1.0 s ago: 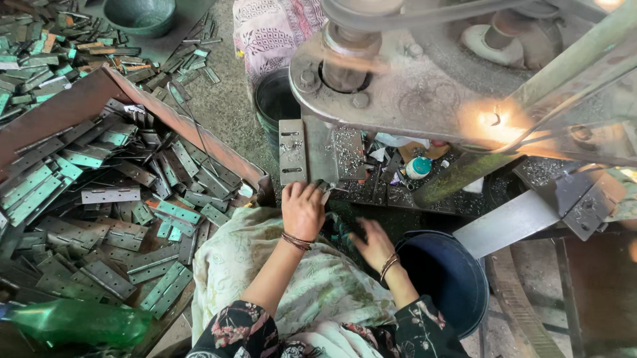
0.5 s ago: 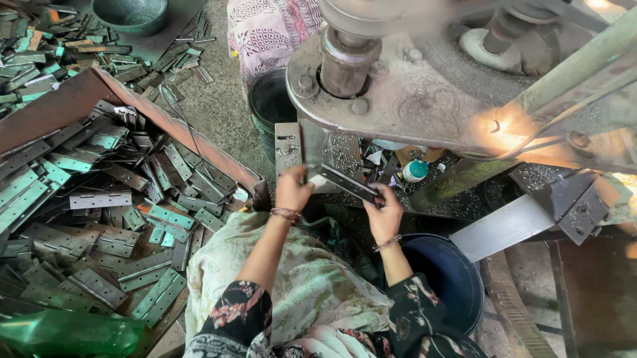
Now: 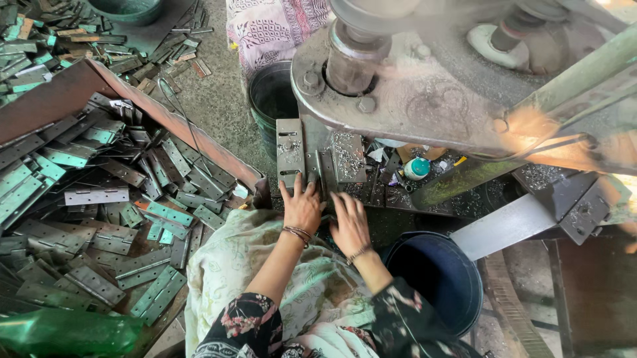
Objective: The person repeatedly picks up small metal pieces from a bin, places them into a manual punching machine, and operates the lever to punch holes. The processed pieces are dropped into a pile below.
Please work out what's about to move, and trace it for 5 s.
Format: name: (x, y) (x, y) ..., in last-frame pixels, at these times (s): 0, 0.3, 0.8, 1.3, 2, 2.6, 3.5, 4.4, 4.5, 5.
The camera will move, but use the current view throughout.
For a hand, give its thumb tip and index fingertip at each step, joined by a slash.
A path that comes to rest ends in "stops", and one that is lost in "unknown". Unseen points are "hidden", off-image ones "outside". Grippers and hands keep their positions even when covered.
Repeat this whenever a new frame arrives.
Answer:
steel butt hinge: (320, 173) (322, 167) (320, 160) (318, 154) (318, 142) (315, 131) stops
steel butt hinge: hidden hidden hidden hidden hidden hidden (187, 250) (172, 219) (175, 200) (321, 170)
machine lever with green cloth-wrapped grip: (340, 239) (341, 241) (346, 242) (344, 243) (347, 247) (344, 246) (360, 231) (350, 234) (349, 236) (347, 243)
left hand: (323, 203)/(316, 191) (319, 191)/(317, 182) (322, 182)/(313, 181) (325, 177)/(313, 175) (326, 165)/(317, 169) (317, 149)/(313, 152) (192, 261)/(178, 251) (172, 223)/(153, 211) (192, 199)/(176, 185) (326, 216)/(333, 193)
right hand: (336, 224)/(335, 195) (345, 261)/(353, 230) (348, 260)/(355, 230) (351, 261)/(356, 232) (346, 260)/(356, 233) (344, 260)/(355, 233) (364, 245)/(371, 227) (354, 252)/(363, 232) (352, 254)/(361, 232) (349, 260)/(358, 235)

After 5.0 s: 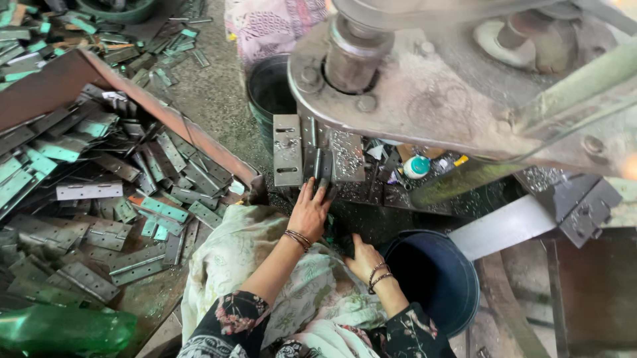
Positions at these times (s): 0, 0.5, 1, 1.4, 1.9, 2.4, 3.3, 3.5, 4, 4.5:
steel butt hinge: (318, 167) (319, 156) (317, 155) (317, 150) (317, 148) (319, 135) (316, 129) (316, 133) (321, 173) (352, 193)
left hand: (323, 214)/(331, 191) (315, 193)/(327, 181) (323, 178)/(311, 177) (322, 171)/(312, 168) (321, 171)/(314, 172) (323, 155)/(318, 154) (315, 139)/(310, 135) (318, 154)/(311, 152) (316, 201)/(314, 189) (323, 190)/(325, 180)
right hand: (345, 258)/(355, 233) (342, 260)/(353, 236) (346, 260)/(354, 235) (337, 257)/(350, 234) (331, 253)/(344, 230) (334, 254)/(349, 231) (335, 254)/(348, 232) (344, 256)/(355, 234) (345, 253)/(354, 233) (359, 206)/(366, 189)

